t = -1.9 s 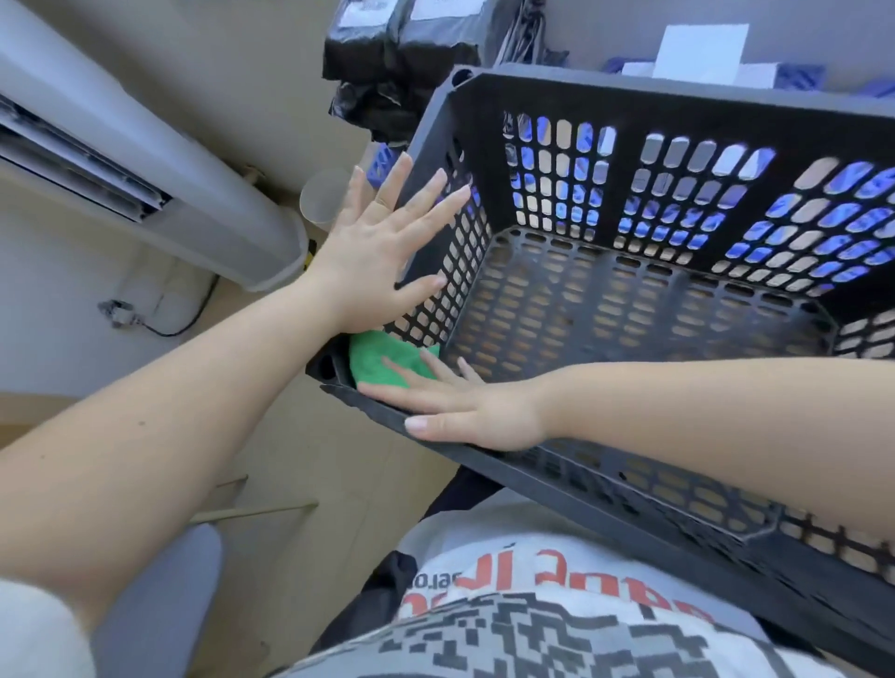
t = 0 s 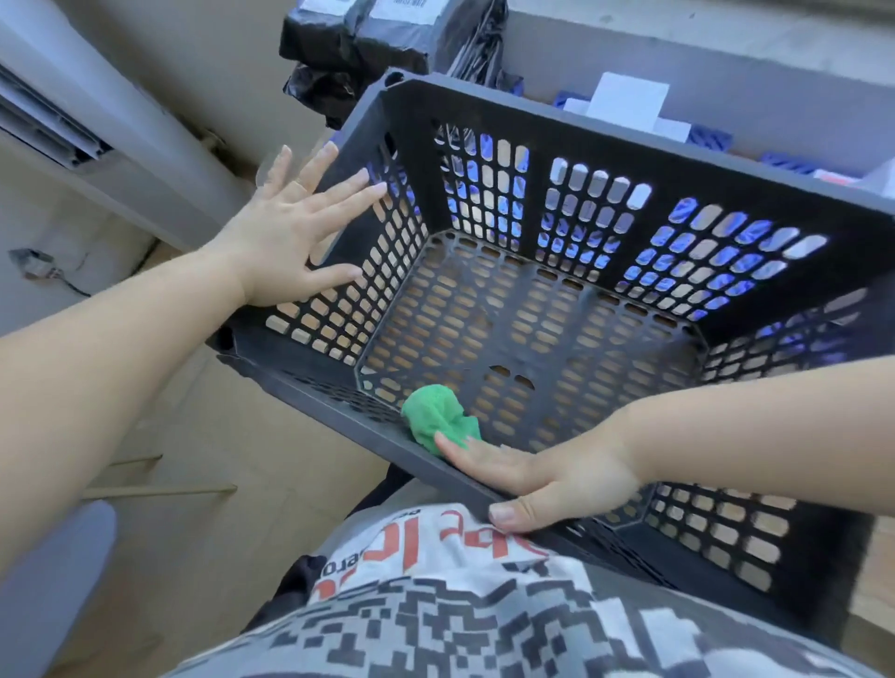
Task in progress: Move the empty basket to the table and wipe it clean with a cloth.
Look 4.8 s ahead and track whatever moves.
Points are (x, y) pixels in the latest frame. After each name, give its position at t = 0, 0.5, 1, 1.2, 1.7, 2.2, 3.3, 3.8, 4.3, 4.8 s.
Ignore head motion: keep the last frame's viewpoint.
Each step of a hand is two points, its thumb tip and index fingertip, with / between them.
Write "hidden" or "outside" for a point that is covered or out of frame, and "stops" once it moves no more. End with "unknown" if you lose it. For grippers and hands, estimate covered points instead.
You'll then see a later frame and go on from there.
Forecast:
green and grey cloth: hidden hidden (481, 441) (568, 502) (604, 478) (651, 285) outside outside outside (717, 190)
left hand: (363, 261)/(377, 180) (363, 268)/(381, 187) (491, 374)/(532, 330) (555, 475)/(605, 453) (625, 479)/(606, 454) (660, 227)/(658, 206) outside unknown

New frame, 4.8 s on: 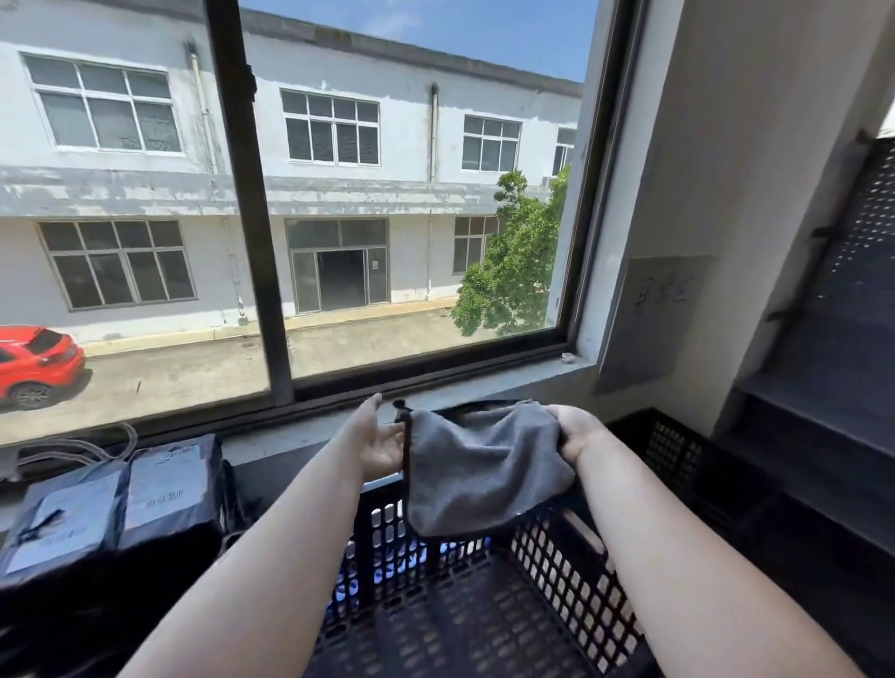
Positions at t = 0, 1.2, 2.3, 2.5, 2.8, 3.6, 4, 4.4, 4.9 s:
green and grey cloth: (482, 466) (493, 341) (609, 407) (674, 407) (734, 411) (588, 461) (553, 494) (531, 494) (531, 494)
left hand: (392, 395)/(423, 418) (410, 298)/(405, 298) (659, 350)/(645, 349) (703, 352)/(686, 348) (767, 371)/(742, 373) (606, 416)/(597, 420) (563, 431)/(557, 435) (562, 447)/(546, 428) (567, 450)/(548, 436)
right hand: (531, 413)/(516, 421) (591, 304)/(598, 295) (657, 407)/(661, 392) (735, 383)/(740, 376) (804, 370)/(806, 373) (631, 409)/(634, 409) (583, 424)/(583, 426) (565, 448)/(552, 431) (568, 455)/(554, 438)

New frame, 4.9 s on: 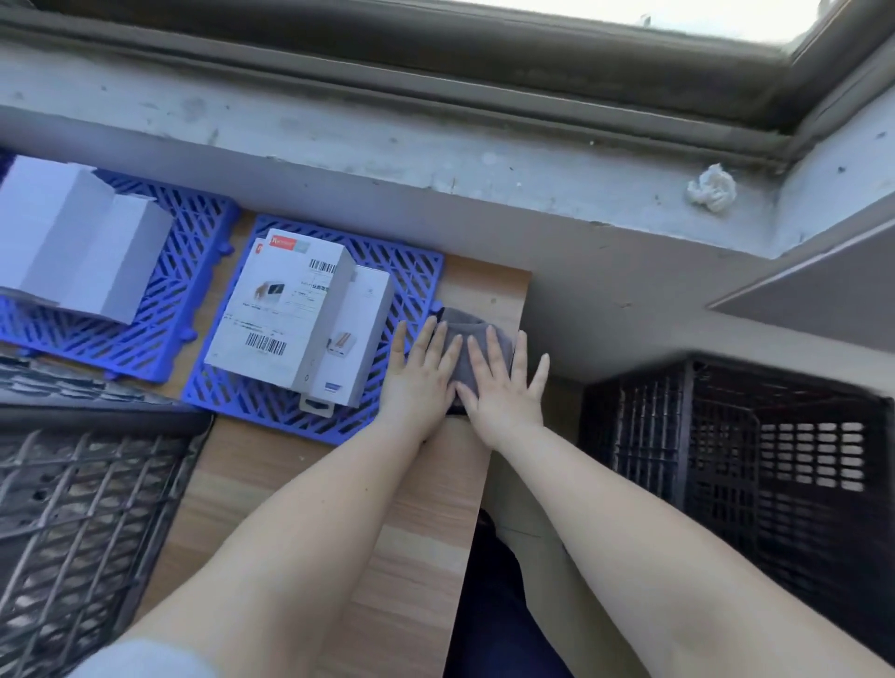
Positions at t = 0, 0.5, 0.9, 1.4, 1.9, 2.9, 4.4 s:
black plastic basket: (77, 510) (77, 510) (77, 510) (77, 510) outside outside outside
left hand: (459, 374)/(458, 326) (396, 354)/(386, 292) outside outside outside outside unknown
right hand: (457, 383)/(475, 335) (426, 352)/(437, 279) outside outside outside outside unknown

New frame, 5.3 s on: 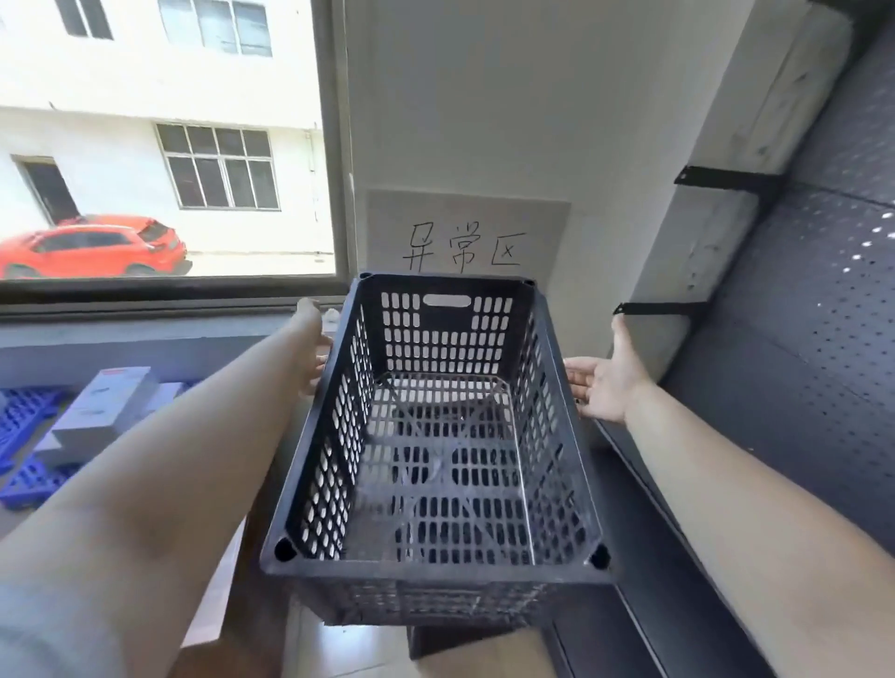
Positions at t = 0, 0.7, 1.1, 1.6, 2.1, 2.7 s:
black plastic basket: (441, 447) (472, 420) (479, 413) (482, 427) stops
left hand: (317, 303)/(343, 347) (385, 342)/(400, 366) (391, 352)/(411, 373) (422, 386)/(402, 383) (444, 405)/(427, 375) (444, 404)/(434, 382)
right hand: (611, 314)/(551, 371) (566, 337)/(536, 371) (552, 336)/(531, 368) (532, 382)/(540, 381) (519, 400)/(528, 372) (526, 411)/(524, 379)

